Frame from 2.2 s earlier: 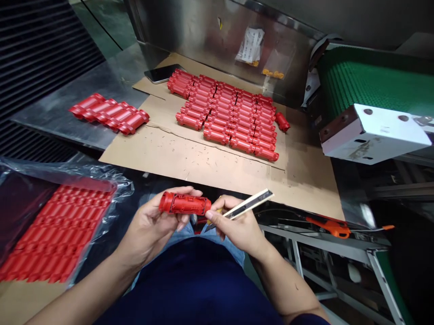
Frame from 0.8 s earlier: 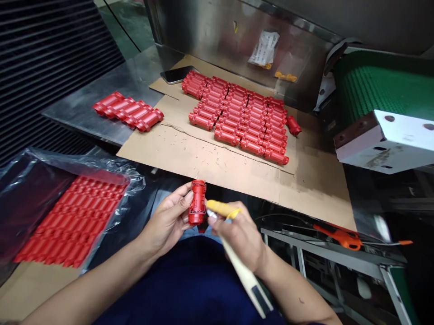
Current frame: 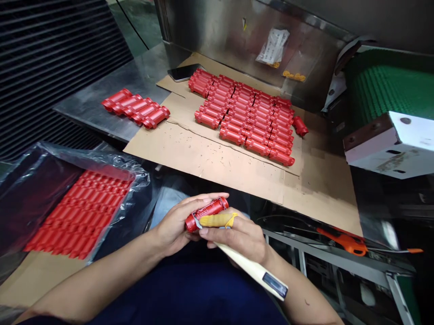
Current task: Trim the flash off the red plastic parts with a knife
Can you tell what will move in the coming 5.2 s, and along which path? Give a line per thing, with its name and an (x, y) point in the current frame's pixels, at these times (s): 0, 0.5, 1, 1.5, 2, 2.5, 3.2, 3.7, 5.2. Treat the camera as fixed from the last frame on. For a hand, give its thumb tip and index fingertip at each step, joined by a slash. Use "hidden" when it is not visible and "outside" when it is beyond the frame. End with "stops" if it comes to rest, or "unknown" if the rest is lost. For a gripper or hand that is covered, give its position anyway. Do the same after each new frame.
cream-handled utility knife: (241, 261) (243, 260) (237, 274) (261, 230) (240, 260) (233, 270) (250, 242) (254, 249) (265, 222)
red cylindrical plastic part: (206, 213) (206, 214) (203, 205) (198, 199) (200, 196) (200, 200) (199, 195) (199, 197) (200, 201)
left hand: (213, 198)/(225, 196) (213, 199)/(225, 196) (207, 190)/(213, 183) (201, 184)/(207, 175) (199, 184)/(200, 174) (203, 186)/(204, 178) (199, 193)/(192, 170) (201, 200)/(193, 178) (203, 206)/(195, 176)
right hand: (204, 243)/(199, 225) (207, 242)/(201, 234) (207, 238)/(197, 232) (241, 243)/(229, 232) (209, 234)/(203, 221) (209, 230)/(197, 224) (227, 218)/(224, 205) (225, 224)/(222, 209) (229, 212)/(226, 203)

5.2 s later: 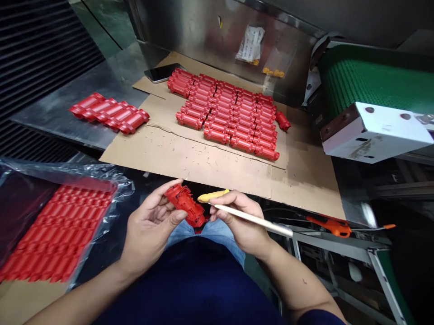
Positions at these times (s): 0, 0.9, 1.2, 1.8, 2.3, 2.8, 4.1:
cream-handled utility knife: (250, 218) (241, 243) (243, 239) (250, 248) (251, 257) (245, 211) (237, 245)
red cylindrical plastic part: (185, 205) (183, 203) (185, 204) (186, 205) (190, 210) (190, 209) (196, 217)
left hand: (188, 210)/(178, 180) (184, 206)/(178, 182) (185, 206)/(179, 182) (186, 203)/(184, 180) (188, 203)/(192, 186) (189, 208)/(187, 181) (197, 219)/(192, 197)
right hand: (213, 213)/(211, 204) (211, 227)/(205, 213) (210, 225)/(207, 214) (214, 232)/(209, 220) (215, 234)/(205, 228) (223, 221)/(217, 213) (210, 223)/(204, 212)

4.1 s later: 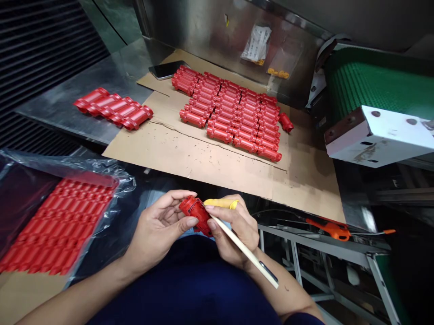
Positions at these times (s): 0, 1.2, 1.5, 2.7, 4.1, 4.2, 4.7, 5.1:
cream-handled utility knife: (239, 245) (256, 229) (256, 229) (264, 217) (260, 209) (262, 211) (260, 220) (240, 269)
red cylindrical plastic part: (197, 215) (199, 219) (197, 218) (162, 152) (145, 124) stops
red cylindrical plastic part: (182, 87) (182, 87) (182, 87) (182, 87) (206, 201) (209, 198) (214, 201) (200, 205)
left hand: (199, 217)/(194, 195) (200, 218)/(199, 193) (196, 217)/(195, 194) (175, 154)/(161, 133) (201, 208)/(207, 202) (201, 206)/(197, 200) (199, 207)/(196, 197) (197, 205)/(190, 185)
right hand: (212, 221)/(207, 211) (220, 213)/(214, 207) (220, 214)/(212, 211) (230, 204)/(228, 208) (225, 200)/(225, 210) (226, 202)/(227, 208) (229, 206)/(229, 215) (211, 227)/(208, 222)

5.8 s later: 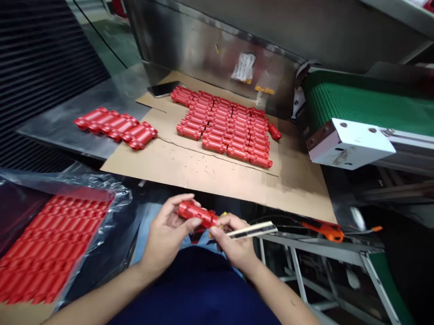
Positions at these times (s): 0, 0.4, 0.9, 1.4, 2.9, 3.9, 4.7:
cream-handled utility knife: (247, 231) (256, 231) (242, 225) (244, 255) (243, 257) (234, 265) (233, 269)
red cylindrical plastic part: (199, 215) (193, 205) (192, 203) (188, 203) (190, 209) (189, 219) (190, 219)
left hand: (200, 217)/(192, 198) (187, 199)/(186, 197) (184, 198)/(186, 196) (186, 201)/(182, 188) (187, 204)/(188, 191) (193, 205)/(206, 198) (194, 205)/(207, 199)
right hand: (209, 227)/(212, 233) (227, 215)/(225, 214) (211, 215)/(210, 225) (216, 241)/(211, 224) (210, 247)/(205, 234) (199, 256)/(190, 244) (196, 257)/(188, 245)

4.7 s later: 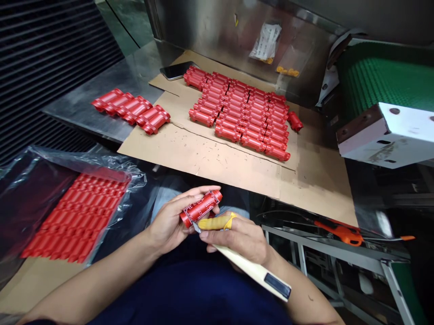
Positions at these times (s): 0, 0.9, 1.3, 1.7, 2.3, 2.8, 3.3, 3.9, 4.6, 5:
cream-handled utility knife: (244, 264) (251, 265) (252, 254) (253, 255) (252, 254) (247, 265) (263, 245) (257, 251) (274, 240) (246, 243)
red cylindrical plastic part: (201, 208) (201, 195) (195, 195) (195, 197) (193, 198) (195, 194) (199, 195) (197, 196) (199, 196) (203, 203)
left hand: (205, 194)/(218, 188) (201, 187)/(203, 176) (198, 199)/(185, 187) (198, 200)/(185, 188) (193, 202)/(181, 190) (196, 194)/(185, 183) (200, 197)/(190, 184) (196, 197)/(187, 185) (199, 197)/(191, 188) (208, 210)/(201, 201)
right hand: (206, 245)/(198, 234) (210, 253)/(205, 242) (224, 226)/(221, 210) (224, 227)/(221, 213) (225, 226)/(221, 216) (221, 226)/(215, 218) (239, 275)/(226, 258) (226, 227)/(223, 216) (236, 241)/(233, 230) (218, 220)/(216, 209)

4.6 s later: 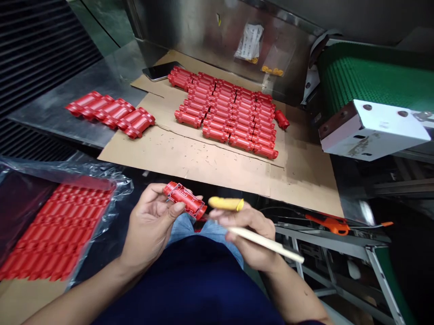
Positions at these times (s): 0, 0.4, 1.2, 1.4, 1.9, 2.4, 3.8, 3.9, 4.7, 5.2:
cream-handled utility knife: (259, 239) (232, 245) (236, 248) (236, 248) (263, 221) (237, 252) (241, 255) (239, 256) (232, 261) (276, 215)
red cylindrical plastic part: (185, 200) (190, 207) (191, 209) (191, 209) (195, 211) (191, 208) (192, 210) (192, 210) (190, 208) (190, 214)
left hand: (185, 201)/(177, 193) (195, 214)/(188, 205) (196, 215)/(190, 205) (197, 215)/(190, 205) (195, 215)/(187, 204) (195, 213)/(188, 205) (196, 217)/(188, 209) (197, 216)/(189, 209) (197, 216)/(187, 207) (188, 205)/(196, 188)
right hand: (221, 244)/(219, 233) (204, 224)/(200, 213) (207, 226)/(204, 215) (207, 226)/(203, 217) (231, 208)/(230, 197) (210, 226)/(205, 215) (211, 231)/(206, 219) (210, 231)/(205, 219) (204, 230)/(199, 223) (241, 211)/(237, 211)

